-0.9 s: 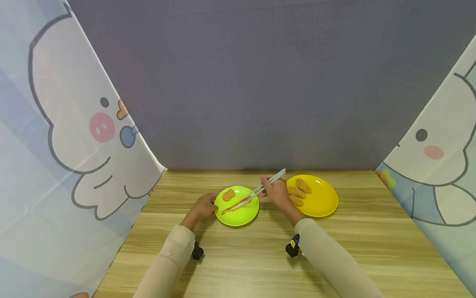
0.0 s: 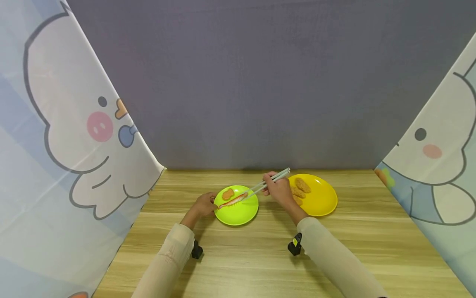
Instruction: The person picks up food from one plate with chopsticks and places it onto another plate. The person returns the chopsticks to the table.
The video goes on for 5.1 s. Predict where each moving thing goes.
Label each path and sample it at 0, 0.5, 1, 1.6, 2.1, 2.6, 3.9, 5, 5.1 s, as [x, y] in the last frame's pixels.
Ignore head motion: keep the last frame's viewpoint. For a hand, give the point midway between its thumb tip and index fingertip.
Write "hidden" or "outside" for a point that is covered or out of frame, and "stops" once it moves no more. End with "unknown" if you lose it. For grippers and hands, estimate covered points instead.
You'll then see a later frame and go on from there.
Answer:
pale blue pair of chopsticks: [265, 185] [259, 185] [262, 185] [265, 186] [269, 185] [275, 185] [309, 182] [342, 187] [345, 188]
red and white crab stick: [234, 201] [233, 201] [237, 204] [238, 202] [240, 200] [245, 199] [274, 190] [299, 194] [302, 194]
right hand: [263, 179] [257, 181] [260, 181] [263, 181] [268, 180] [275, 178] [317, 176] [349, 183] [352, 183]

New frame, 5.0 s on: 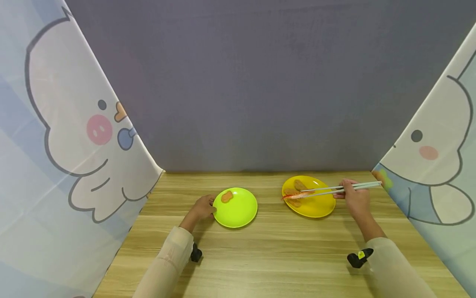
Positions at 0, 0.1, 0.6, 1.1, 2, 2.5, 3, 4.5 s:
pale blue pair of chopsticks: [339, 189] [342, 190] [346, 192] [343, 189] [315, 185] [294, 183] [280, 182] [247, 182]
right hand: [346, 184] [349, 184] [352, 187] [348, 184] [317, 179] [296, 177] [280, 177] [246, 175]

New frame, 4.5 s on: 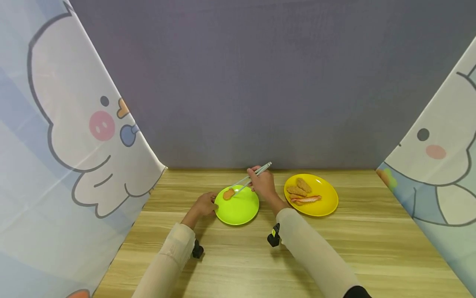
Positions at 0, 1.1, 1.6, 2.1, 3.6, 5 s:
pale blue pair of chopsticks: [249, 180] [248, 179] [248, 180] [243, 176] [247, 179] [282, 177]
small orange chicken nugget: [229, 195] [227, 196] [227, 195] [226, 195] [230, 194] [250, 183]
right hand: [248, 173] [244, 174] [244, 177] [235, 174] [241, 177] [284, 171]

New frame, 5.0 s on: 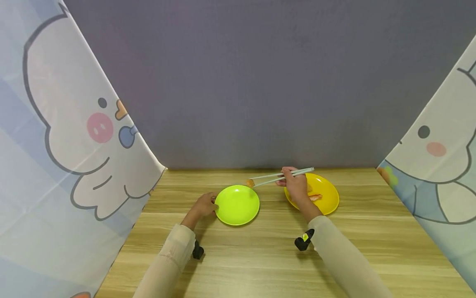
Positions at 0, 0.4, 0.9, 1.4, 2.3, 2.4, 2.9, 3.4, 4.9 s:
pale blue pair of chopsticks: [283, 176] [297, 175] [311, 174] [329, 176] [356, 182] [357, 182] [354, 183] [346, 183] [310, 198]
small orange chicken nugget: [250, 183] [263, 179] [276, 176] [292, 176] [316, 182] stops
right hand: [284, 170] [300, 169] [317, 168] [335, 169] [361, 176] [361, 177] [356, 178] [347, 178] [302, 198]

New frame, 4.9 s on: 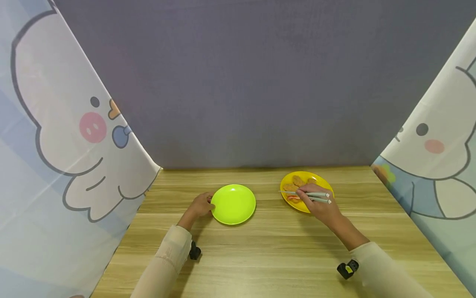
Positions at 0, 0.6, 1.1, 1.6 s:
pale blue pair of chopsticks: [306, 195] [285, 217] [279, 227] [276, 230]
right hand: [298, 196] [278, 224] [274, 234] [277, 237]

